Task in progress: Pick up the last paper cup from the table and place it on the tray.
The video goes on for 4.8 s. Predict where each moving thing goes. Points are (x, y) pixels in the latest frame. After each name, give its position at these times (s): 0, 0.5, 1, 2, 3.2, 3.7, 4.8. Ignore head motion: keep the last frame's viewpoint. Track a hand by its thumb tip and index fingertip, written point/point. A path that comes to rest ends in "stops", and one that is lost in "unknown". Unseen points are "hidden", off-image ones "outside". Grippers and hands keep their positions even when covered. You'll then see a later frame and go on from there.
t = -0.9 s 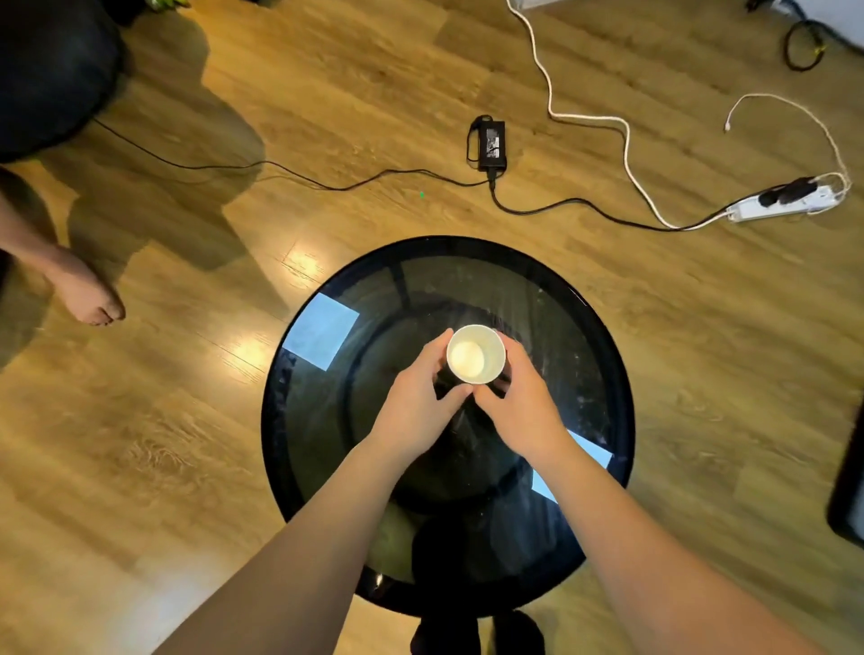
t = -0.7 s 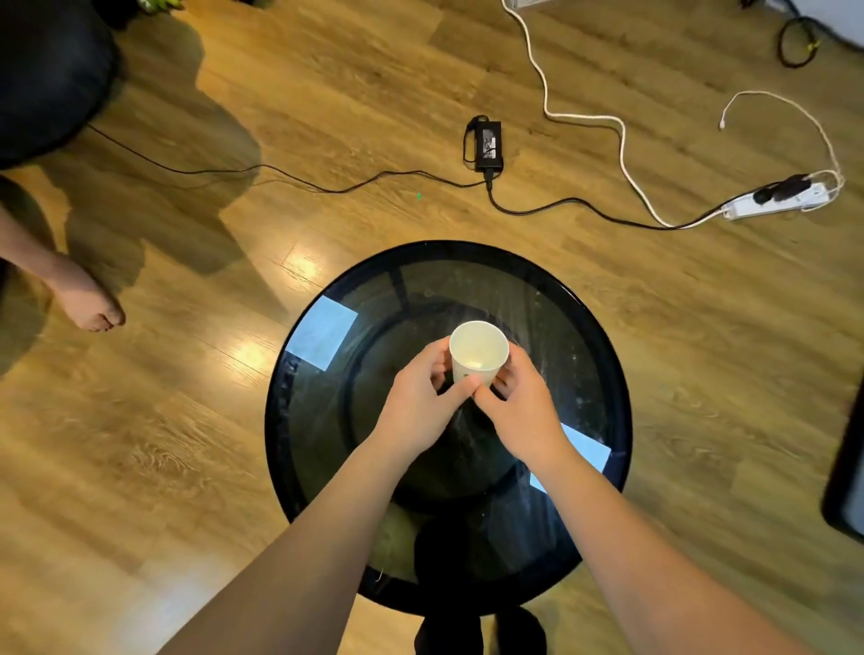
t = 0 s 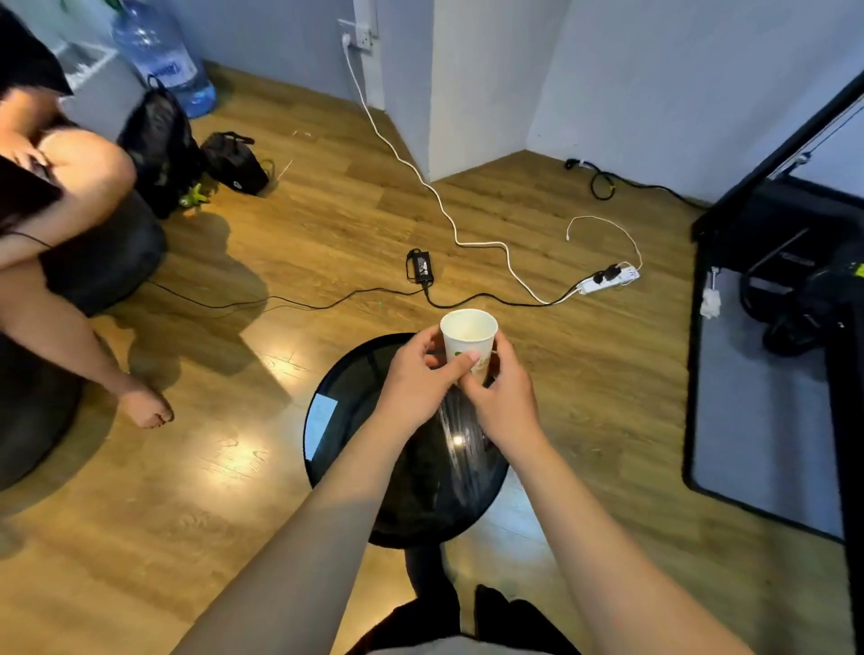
white paper cup with green print: (468, 343) (599, 414) outside hidden hidden hidden hidden
left hand: (479, 359)/(455, 328) (612, 430)/(595, 388) outside unknown
right hand: (459, 369)/(481, 328) (593, 446)/(641, 398) outside unknown

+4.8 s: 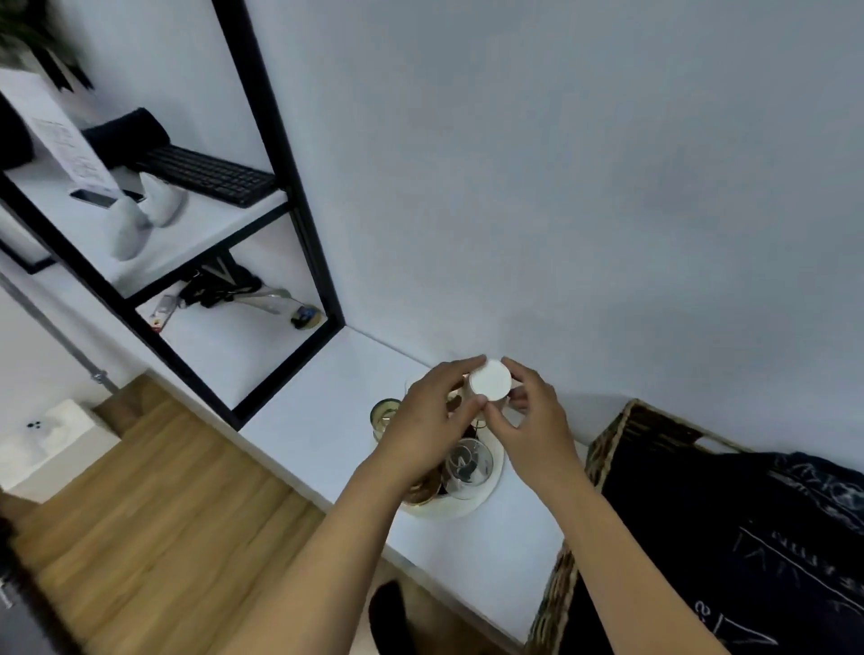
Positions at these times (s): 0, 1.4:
white paper cup with green print: (487, 385) (473, 413)
left hand: (482, 395)/(482, 358) (477, 370)/(486, 339)
right hand: (481, 407)/(498, 362) (477, 388)/(494, 361)

